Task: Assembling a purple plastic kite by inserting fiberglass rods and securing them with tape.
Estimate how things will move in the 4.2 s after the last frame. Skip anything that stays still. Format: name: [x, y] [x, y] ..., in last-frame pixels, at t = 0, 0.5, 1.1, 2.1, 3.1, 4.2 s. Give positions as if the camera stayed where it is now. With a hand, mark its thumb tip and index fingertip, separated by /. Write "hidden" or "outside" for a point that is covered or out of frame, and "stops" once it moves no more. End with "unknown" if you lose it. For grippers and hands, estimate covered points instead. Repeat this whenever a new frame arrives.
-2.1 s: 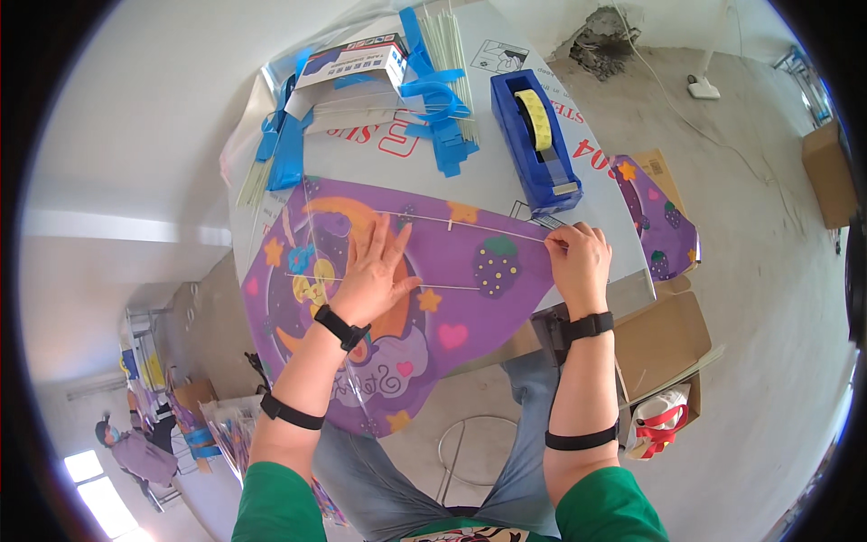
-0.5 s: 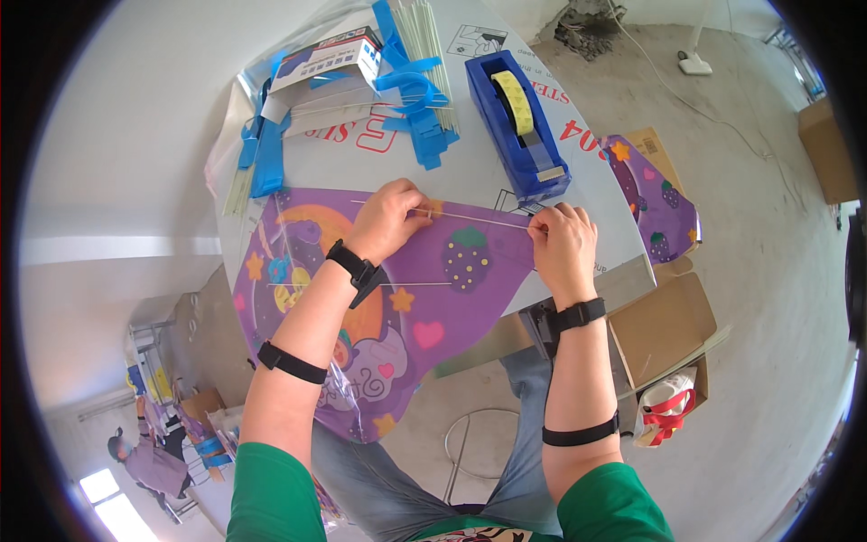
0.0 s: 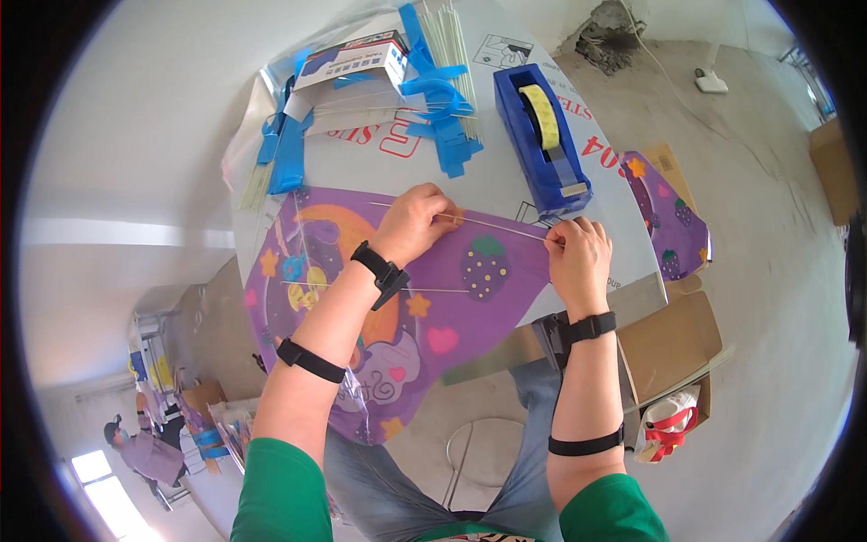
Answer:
right hand: [559, 243]/[557, 243] [538, 239]/[537, 239] [537, 236]/[532, 236] [507, 252]/[506, 238] [498, 255]/[498, 241] [505, 245]/[503, 235]

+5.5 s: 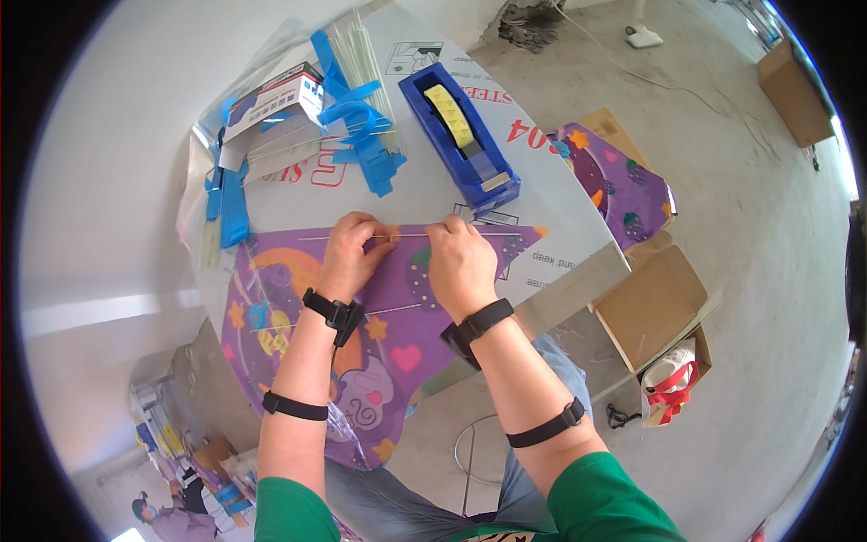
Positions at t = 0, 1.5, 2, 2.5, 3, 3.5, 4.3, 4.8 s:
left hand: [390, 246]/[383, 236] [392, 247]/[386, 237] [392, 249]/[385, 237] [312, 315]/[304, 305] [309, 381]/[274, 359] [321, 449]/[277, 436] [354, 456]/[329, 437] [345, 305]/[360, 312]
right hand: [442, 253]/[438, 242] [445, 252]/[443, 244] [446, 251]/[444, 241] [419, 241]/[419, 236] [445, 260]/[439, 249] [590, 351]/[589, 342] [582, 308]/[584, 299] [507, 159]/[512, 152]

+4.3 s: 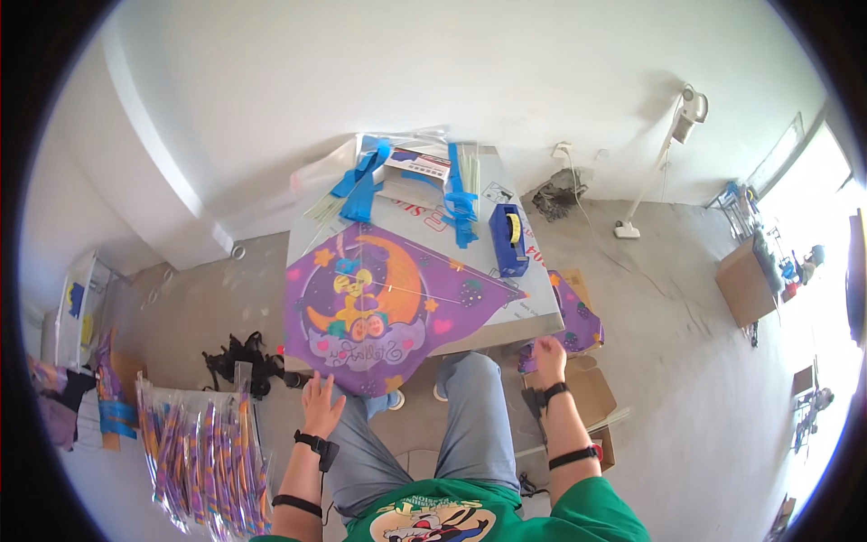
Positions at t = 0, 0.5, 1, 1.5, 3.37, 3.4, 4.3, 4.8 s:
plain thin fiberglass rod: [400, 290] [400, 290] [400, 290] [412, 296] [539, 328] [538, 327] [378, 290] [392, 296]
long strip of clear tape: hidden [519, 261] [516, 263] [516, 282] [531, 372] [531, 371] [544, 372] [536, 349]
left hand: [344, 398]/[330, 376] [399, 294]/[401, 306] [401, 298]/[402, 305] [414, 300]/[415, 303] [528, 346]/[524, 332] [527, 346]/[523, 332] [391, 303]/[385, 298] [506, 265]/[504, 270]
right hand: [536, 342]/[537, 340] [522, 260]/[524, 259] [519, 256]/[519, 259] [529, 287]/[530, 292] [545, 397]/[543, 401] [545, 397]/[543, 401] [559, 400]/[557, 405] [555, 409]/[555, 413]

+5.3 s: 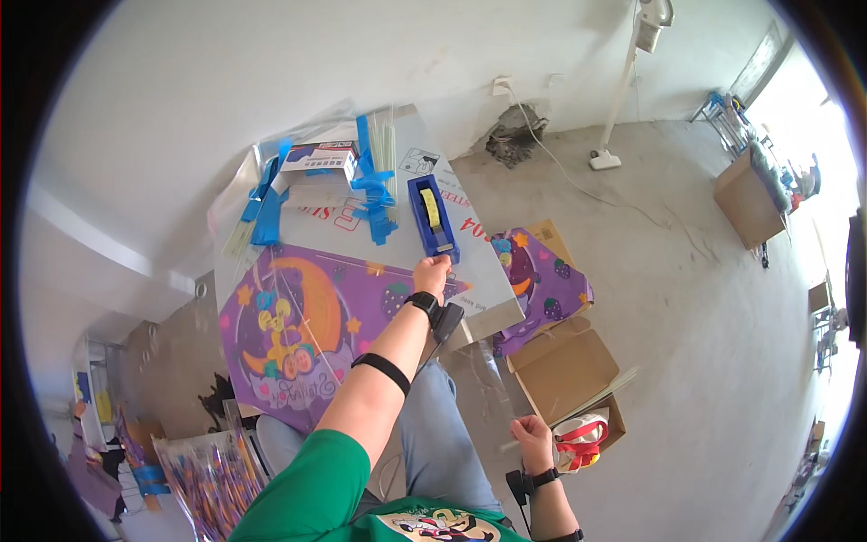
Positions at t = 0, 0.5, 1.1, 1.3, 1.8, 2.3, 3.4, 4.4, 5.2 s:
long strip of clear tape: [485, 363] [450, 361] [380, 277] stops
left hand: [446, 258]/[445, 262] [361, 293]/[356, 287] [299, 263]/[298, 259] [303, 258]/[302, 252] stops
right hand: [514, 424]/[513, 427] [521, 404]/[522, 402] [477, 296]/[475, 294] [478, 292]/[478, 289] [478, 286]/[479, 288] [471, 287]/[474, 287] [469, 291]/[473, 291] stops

